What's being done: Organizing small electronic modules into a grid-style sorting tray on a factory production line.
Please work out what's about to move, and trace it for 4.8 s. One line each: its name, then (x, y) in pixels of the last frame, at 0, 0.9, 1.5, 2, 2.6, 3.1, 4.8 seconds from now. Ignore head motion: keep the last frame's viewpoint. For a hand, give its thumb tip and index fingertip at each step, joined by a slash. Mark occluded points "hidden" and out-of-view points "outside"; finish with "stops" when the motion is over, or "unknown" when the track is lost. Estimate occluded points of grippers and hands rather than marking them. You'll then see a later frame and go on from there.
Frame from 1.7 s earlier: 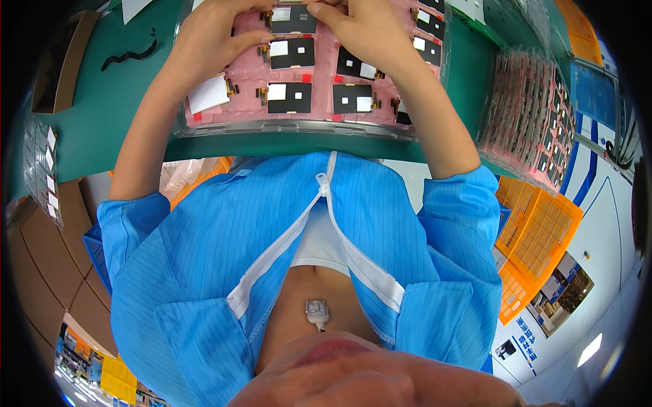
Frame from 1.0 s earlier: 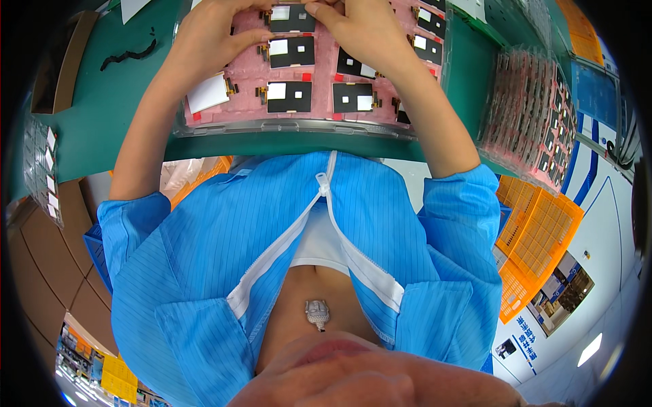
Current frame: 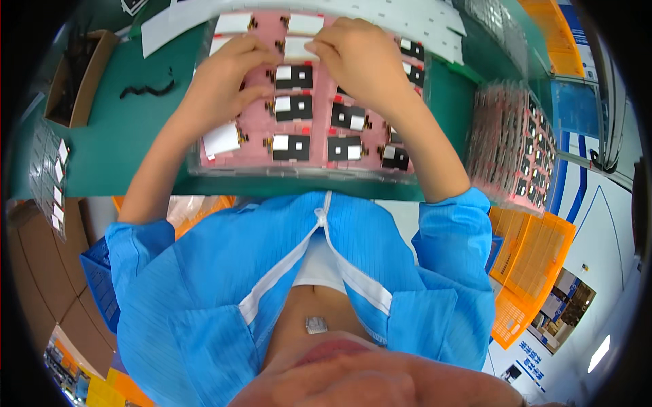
black square-holed sticker: hidden outside (327, 27) (315, 46) (306, 44) stops
left hand: (260, 89)/(273, 61) outside outside (274, 55)/(282, 32) (274, 60)/(283, 35) (272, 61)/(279, 37) (273, 63)/(276, 36)
right hand: (311, 45)/(322, 41) outside (338, 24)/(342, 22) (328, 38)/(331, 34) (320, 34)/(321, 34) stops

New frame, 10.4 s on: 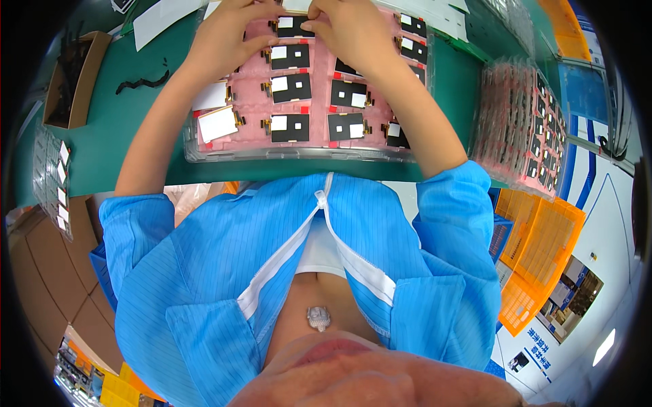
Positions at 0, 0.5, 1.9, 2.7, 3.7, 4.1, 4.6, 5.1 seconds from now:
black square-holed sticker: hidden outside (314, 3) (299, 4) stops
left hand: (270, 38)/(272, 9) outside (262, 14)/outside (267, 22)/(268, 3) (267, 22)/(267, 5) (266, 22)/(267, 5) (272, 19)/(271, 1) outside
right hand: (312, 22)/(320, 13) outside outside outside outside outside outside outside

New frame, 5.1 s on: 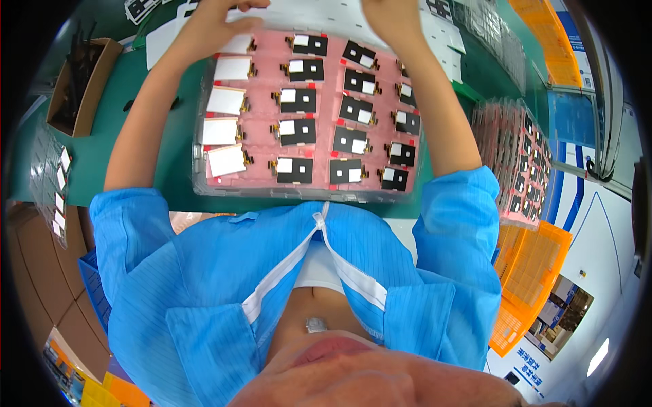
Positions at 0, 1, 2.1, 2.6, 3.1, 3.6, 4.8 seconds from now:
pink grid tray of modules: (318, 114) (318, 114) (315, 122) (318, 114) (368, 130) (367, 136) (367, 136)
black square-holed sticker: hidden (255, 7) (466, 135) (472, 172) (422, 169) (351, 163) (304, 171)
left hand: (262, 23)/(268, 4) outside (171, 97)/(184, 75) (197, 89)/(207, 63) (273, 116)/(257, 75) (277, 168)/(275, 141) (290, 181)/(291, 152)
right hand: outside (264, 13)/(271, 3) (468, 130)/(487, 114) (477, 170)/(488, 153) (424, 175)/(442, 132) (353, 158)/(359, 148) (317, 155)/(321, 156)

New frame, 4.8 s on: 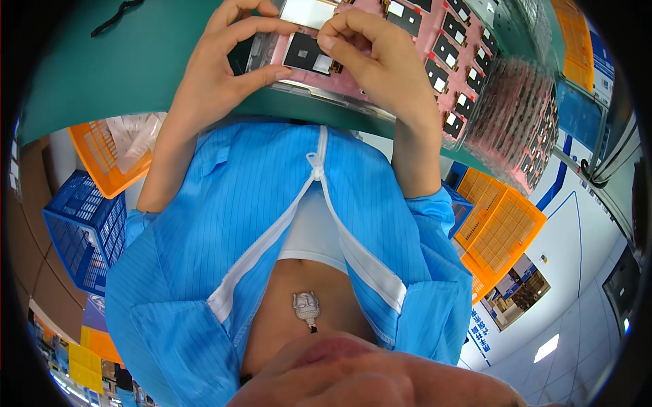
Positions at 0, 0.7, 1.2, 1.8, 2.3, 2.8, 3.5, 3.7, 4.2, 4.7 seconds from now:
black square-holed sticker: hidden hidden hidden hidden hidden hidden outside outside (370, 5) outside

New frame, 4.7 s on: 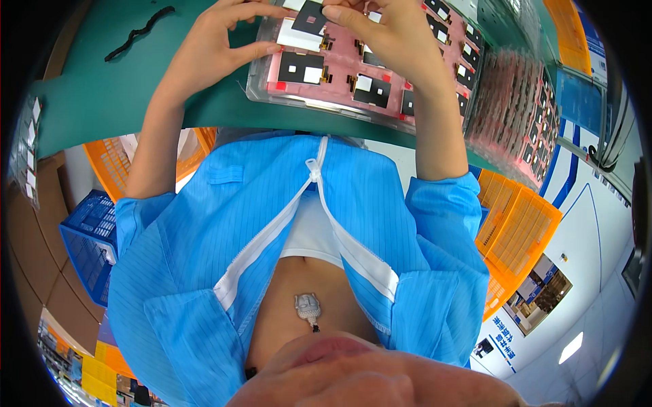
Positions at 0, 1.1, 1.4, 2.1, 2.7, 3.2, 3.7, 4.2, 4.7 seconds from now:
black square-holed sticker: (311, 18) (297, 32) (297, 34) (296, 33) (294, 32) (303, 35) stops
left hand: (273, 52)/(280, 16) (276, 49)/(284, 16) (277, 48)/(286, 16) (275, 46)/(286, 16) (273, 52)/(282, 18) outside outside outside outside
right hand: (325, 15)/(331, 11) (306, 23)/(313, 25) (306, 23)/(313, 26) (306, 21)/(313, 22) (310, 14)/(322, 6) outside outside outside outside

